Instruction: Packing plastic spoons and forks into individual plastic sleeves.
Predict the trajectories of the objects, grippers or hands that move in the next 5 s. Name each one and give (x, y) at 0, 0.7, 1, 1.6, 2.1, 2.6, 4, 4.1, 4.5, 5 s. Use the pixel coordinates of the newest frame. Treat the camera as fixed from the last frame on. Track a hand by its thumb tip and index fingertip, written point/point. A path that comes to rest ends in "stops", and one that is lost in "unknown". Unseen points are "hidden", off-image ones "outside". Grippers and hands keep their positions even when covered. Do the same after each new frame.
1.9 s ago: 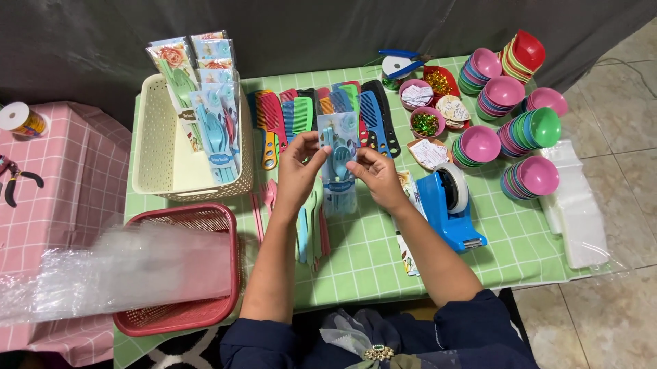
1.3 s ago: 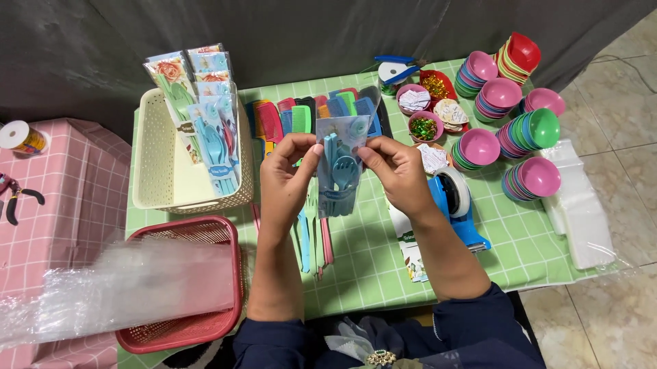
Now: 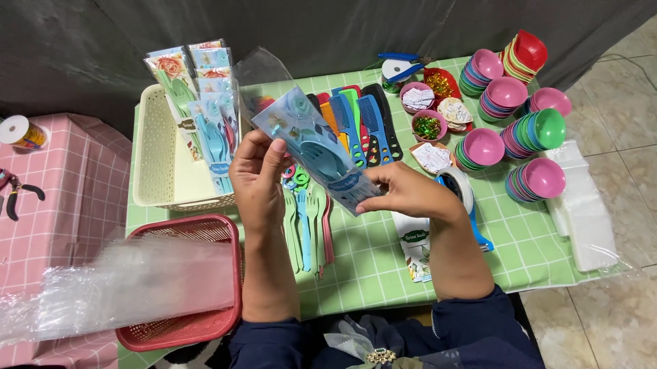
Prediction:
blue cutlery set in clear sleeve: (318, 153) (315, 155) (312, 161) (318, 165) (353, 173) (358, 176) (353, 179) (351, 195) (362, 221) (360, 202)
left hand: (278, 142)/(278, 138) (261, 138)/(263, 134) (265, 140)/(267, 143) (276, 141)/(277, 142) (340, 152)/(336, 147) (347, 151)/(343, 147) (337, 188)/(342, 197) (333, 196)/(359, 209) (354, 242)/(362, 229) (364, 242)/(366, 213)
right hand: (359, 208)/(374, 205) (363, 211)/(371, 207) (356, 219)/(369, 211) (358, 213)/(362, 210) (371, 151)/(375, 124) (384, 141)/(396, 131) (375, 174)/(371, 171) (376, 190)/(375, 190) (396, 256)/(393, 256) (484, 236)/(482, 234)

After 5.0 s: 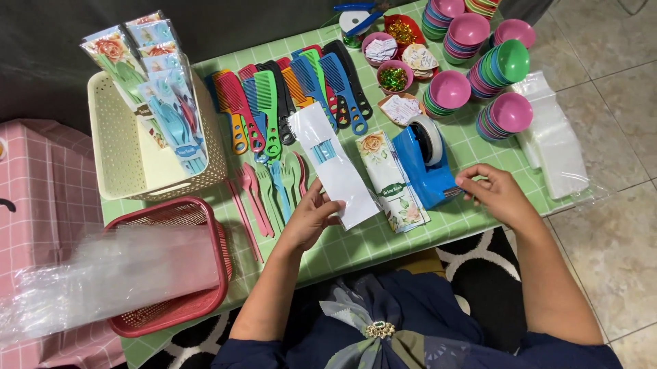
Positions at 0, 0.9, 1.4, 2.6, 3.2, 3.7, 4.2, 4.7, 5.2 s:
blue cutlery set in clear sleeve: (333, 166) (327, 167) (320, 157) (293, 136) (301, 142) (315, 163) (332, 156) (337, 152) (340, 159)
left hand: (340, 205)/(341, 177) (337, 208)/(333, 181) (338, 200)/(330, 169) (330, 194)/(311, 150) (329, 197)/(320, 159) (316, 184)/(319, 163) (311, 213)/(310, 192) (301, 212)/(307, 203) (305, 213)/(304, 186)
right hand: (459, 183)/(458, 182) (465, 194)/(463, 194) (463, 205)/(458, 204) (336, 189)/(340, 182) (332, 195)/(357, 152) (353, 196)/(348, 197) (361, 112)/(365, 111) (379, 97)/(381, 103) (378, 103)/(379, 116)

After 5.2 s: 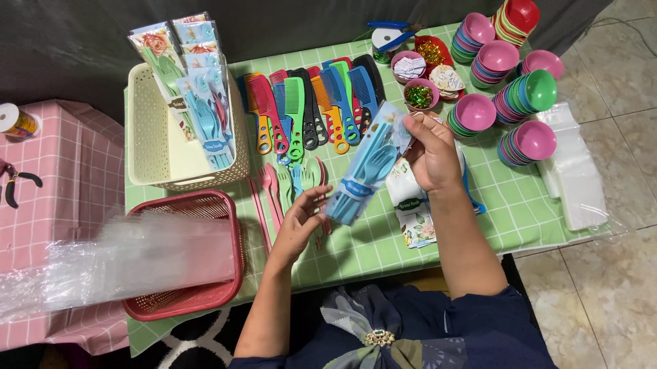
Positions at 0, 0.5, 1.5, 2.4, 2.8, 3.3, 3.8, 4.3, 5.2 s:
blue cutlery set in clear sleeve: (370, 164) (368, 187) (117, 43) (164, 73) (166, 69) (160, 86) stops
white floral card with green label: (411, 200) (411, 200) (411, 200) (411, 200) (411, 200) (411, 200) (402, 180) (348, 124) (327, 143)
left hand: (325, 215)/(326, 188) (359, 179)/(361, 168) (61, 5)/(48, 5) (154, 76)/(153, 71) (149, 80)/(141, 66) (136, 76)/(132, 65) (128, 25)/(113, 1) (318, 131)/(318, 120) (315, 148)/(316, 150)
right hand: (409, 114)/(409, 126) (376, 143)/(380, 151) (359, 201)/(362, 186) (356, 194)/(358, 184) (355, 199)/(358, 186) (369, 199)/(374, 182) (392, 201)/(401, 177) (337, 155)/(355, 129) (341, 139)/(344, 145)

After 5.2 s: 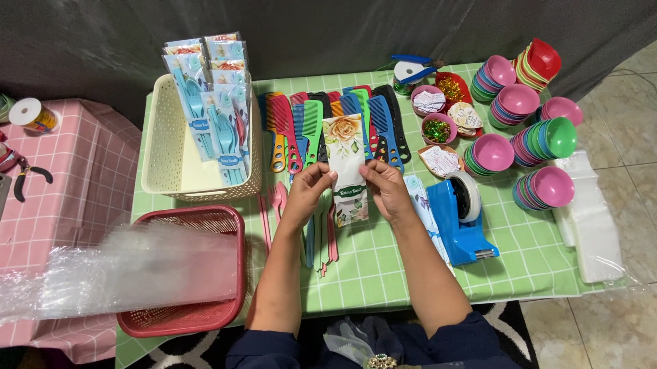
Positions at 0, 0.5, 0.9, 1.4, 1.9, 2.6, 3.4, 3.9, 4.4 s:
white floral card with green label: (347, 169) (350, 191) (351, 184) (333, 152) (343, 153) (351, 173) (344, 164) (357, 158) (359, 159)
left hand: (335, 173)/(336, 176) (339, 172)/(342, 173) (336, 171)/(335, 172) (330, 167)/(327, 166) (334, 174)/(330, 174) (343, 175)/(338, 174) (336, 172)/(335, 173) (202, 252)/(190, 247) (91, 299)/(21, 331)
right hand: (362, 168)/(364, 173) (361, 172)/(352, 171) (369, 164)/(366, 165) (344, 179)/(349, 176) (359, 173)/(360, 178) (361, 167)/(362, 173) (354, 172)/(360, 176) (370, 165)/(370, 166) (370, 165)/(370, 166)

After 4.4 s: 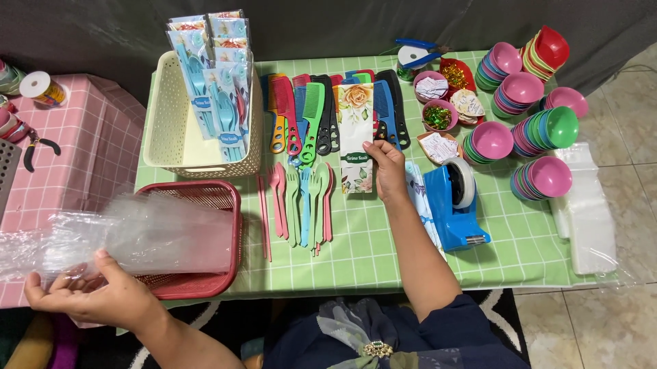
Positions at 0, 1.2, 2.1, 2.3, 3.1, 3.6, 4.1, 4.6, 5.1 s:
white floral card with green label: (356, 139) (376, 121) (511, 59) (497, 60) (447, 62) (430, 108) (391, 122) (364, 136) (313, 144)
clear plastic sleeve: (128, 244) (304, 115) (342, 152) (342, 155) (342, 160) (352, 173) (355, 161) (351, 166) (314, 173)
left hand: (96, 256)/(31, 274) (267, 126)/(288, 130) (336, 134)/(340, 130) (339, 137)/(345, 133) (339, 138)/(345, 134) (354, 156)/(359, 160) (348, 132)/(359, 145) (339, 113)/(353, 135) (281, 125)/(337, 133)
right hand: (368, 145)/(367, 147) (384, 132)/(387, 134) (500, 85)/(516, 79) (480, 89)/(497, 80) (433, 94)/(458, 70) (455, 95)/(555, 48) (422, 104)/(451, 62) (380, 103)/(401, 65) (369, 106)/(365, 100)

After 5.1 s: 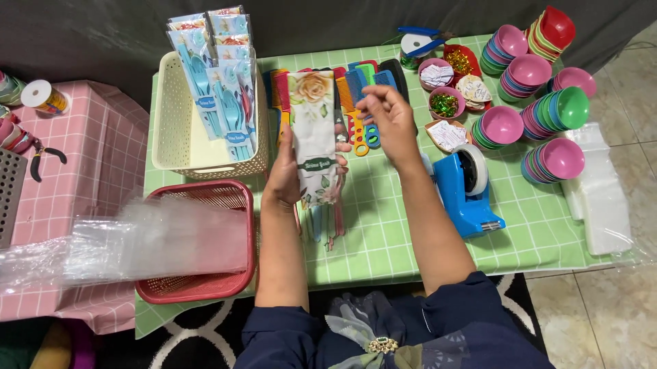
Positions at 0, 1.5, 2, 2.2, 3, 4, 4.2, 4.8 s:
white floral card with green label: (314, 138) (294, 140) (295, 141) (298, 143) (344, 165) (350, 171) (351, 173) (372, 153)
clear plastic sleeve: (317, 169) (297, 168) (299, 169) (302, 171) (338, 187) (342, 190) (345, 191) (363, 173)
light green plastic spoon: (329, 190) (329, 190) (332, 185) (339, 169) (400, 124) (370, 147) (372, 150) (391, 136)
pink plastic spoon: (340, 215) (348, 193) (359, 196) stops
pink plastic spoon: hidden (340, 187) (351, 194) (353, 199) stops
left hand: (280, 121)/(338, 126) (266, 129)/(312, 125) (268, 128)/(314, 125) (270, 129)/(315, 128) (337, 140)/(355, 156) (348, 142)/(364, 164) (347, 142)/(367, 164) (345, 185)/(358, 161)
right hand: (371, 96)/(366, 90) (346, 164)/(339, 153) (334, 163)/(341, 160) (348, 147)/(349, 150) (433, 114)/(445, 109) (384, 128)/(386, 118) (386, 131)/(389, 121) (414, 121)/(418, 111)

